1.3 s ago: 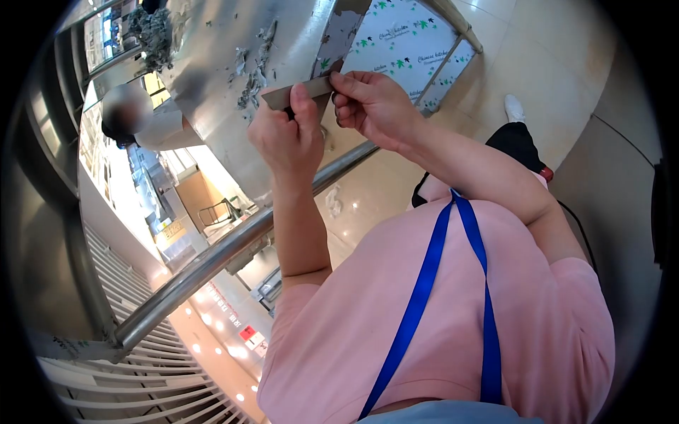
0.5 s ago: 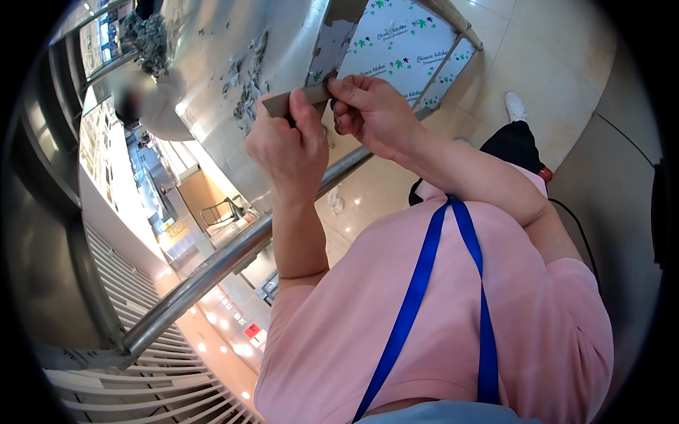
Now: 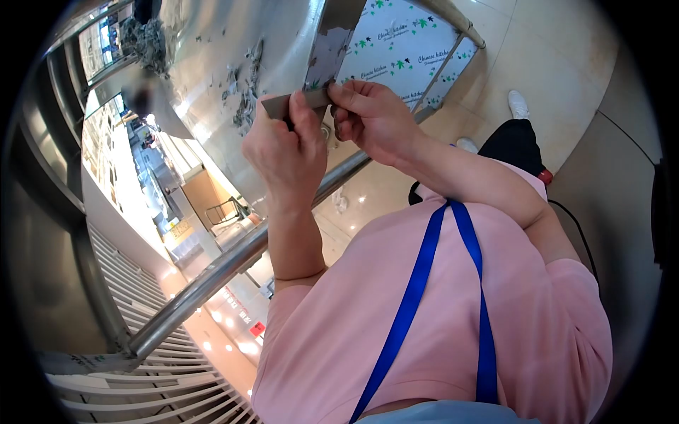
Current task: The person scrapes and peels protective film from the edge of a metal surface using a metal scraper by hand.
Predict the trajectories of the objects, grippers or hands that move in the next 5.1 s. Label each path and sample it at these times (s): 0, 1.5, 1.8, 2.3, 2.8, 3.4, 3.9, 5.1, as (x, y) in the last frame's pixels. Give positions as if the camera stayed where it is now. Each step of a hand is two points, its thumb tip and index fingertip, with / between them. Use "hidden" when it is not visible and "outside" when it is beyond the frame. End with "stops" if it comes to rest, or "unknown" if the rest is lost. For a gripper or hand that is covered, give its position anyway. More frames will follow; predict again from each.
flat metal scraper blade: (296, 102) (298, 93) (295, 113) (298, 90) (265, 116) (270, 125) (262, 125) (330, 109)
left hand: (303, 93)/(296, 110) (303, 78)/(300, 90) (289, 110)/(292, 117) (294, 90)/(297, 102) (230, 114)/(253, 121) (240, 129)/(260, 137) (238, 130)/(252, 140) (322, 124)/(325, 133)
right hand: (336, 84)/(340, 102) (340, 77)/(339, 91) (338, 99)/(337, 111) (342, 80)/(338, 94) (342, 86)/(350, 65) (341, 86)/(347, 86) (360, 59)/(370, 46) (368, 98)/(362, 111)

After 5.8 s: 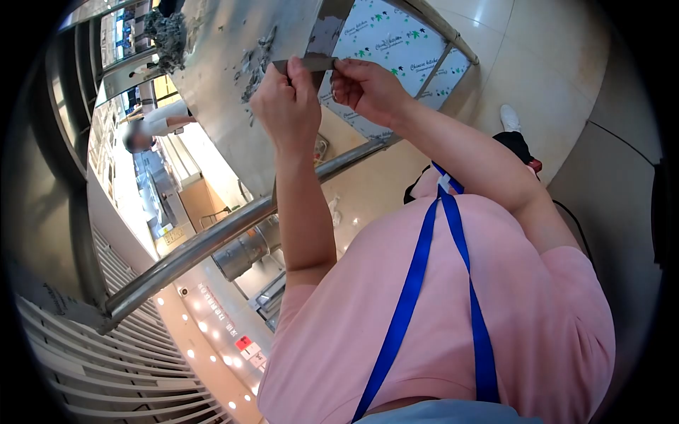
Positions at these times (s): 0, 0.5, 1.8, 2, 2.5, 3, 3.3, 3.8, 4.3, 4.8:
left hand: (299, 57)/(297, 77) (295, 62)/(298, 78) (298, 66)/(297, 75) (295, 66)/(296, 77) (288, 74)/(288, 93) (288, 63)/(295, 77) (285, 63)/(290, 79) (295, 76)/(296, 84) (301, 78)/(299, 85) (292, 59)/(292, 71)
right hand: (342, 62)/(338, 72) (342, 59)/(338, 69) (344, 43)/(346, 55) (344, 46)/(348, 55) (345, 61)/(340, 75) (341, 42)/(338, 57) (340, 56)/(334, 66) (345, 52)/(323, 57) (344, 60)/(337, 65) (339, 52)/(338, 61)

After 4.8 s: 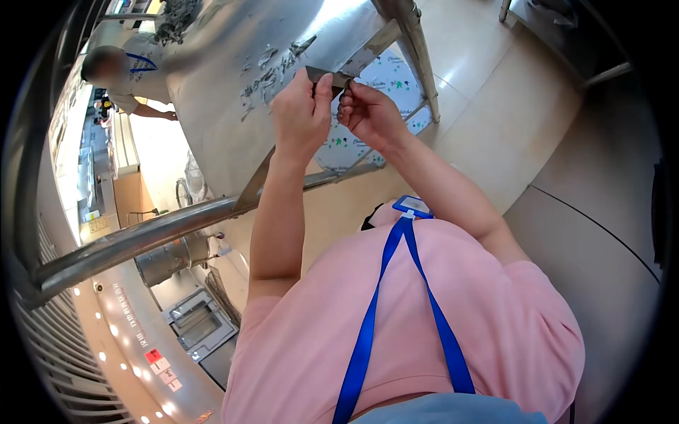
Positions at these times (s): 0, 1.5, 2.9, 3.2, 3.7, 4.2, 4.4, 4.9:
flat metal scraper blade: (329, 77) (301, 83) (271, 77) (267, 78) (269, 85) (272, 91) (314, 87) (327, 67)
left hand: (329, 75)/(321, 85) (276, 80)/(286, 93) (242, 82)/(260, 93) (238, 86)/(254, 96) unknown
right hand: (355, 84)/(352, 91) (364, 86)/(376, 73) (355, 75)/(357, 75) (387, 61)/(390, 60) unknown

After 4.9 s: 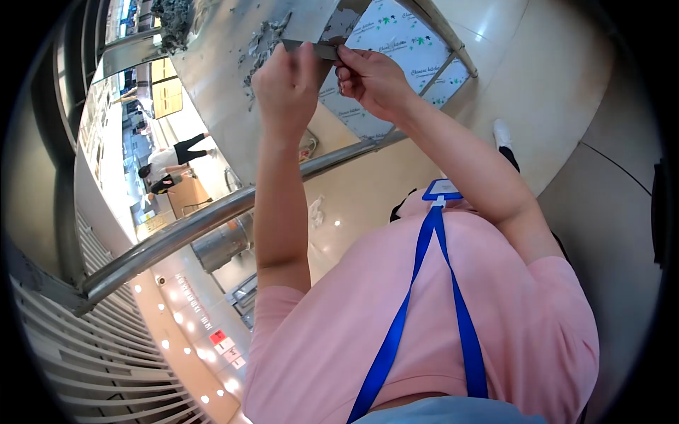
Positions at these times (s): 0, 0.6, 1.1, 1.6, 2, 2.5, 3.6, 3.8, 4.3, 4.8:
flat metal scraper blade: (311, 50) (322, 46) (327, 47) (331, 47) (321, 55) (314, 45) (308, 41) (312, 43) (318, 48) (277, 101)
left hand: (310, 48)/(301, 64) (316, 46)/(309, 57) (332, 40)/(326, 47) (325, 43)/(322, 53) (318, 50)/(315, 60) (317, 38)/(309, 54) (310, 33)/(307, 43) (313, 35)/(307, 46) (310, 40)/(308, 51) (252, 106)/(266, 112)
right hand: (344, 48)/(340, 65) (347, 44)/(343, 55) (362, 44)/(345, 49) (358, 43)/(351, 57) (351, 55)/(347, 69) (342, 51)/(339, 64) (342, 35)/(339, 53) (344, 34)/(341, 51) (351, 43)/(347, 59) (339, 37)/(342, 31)

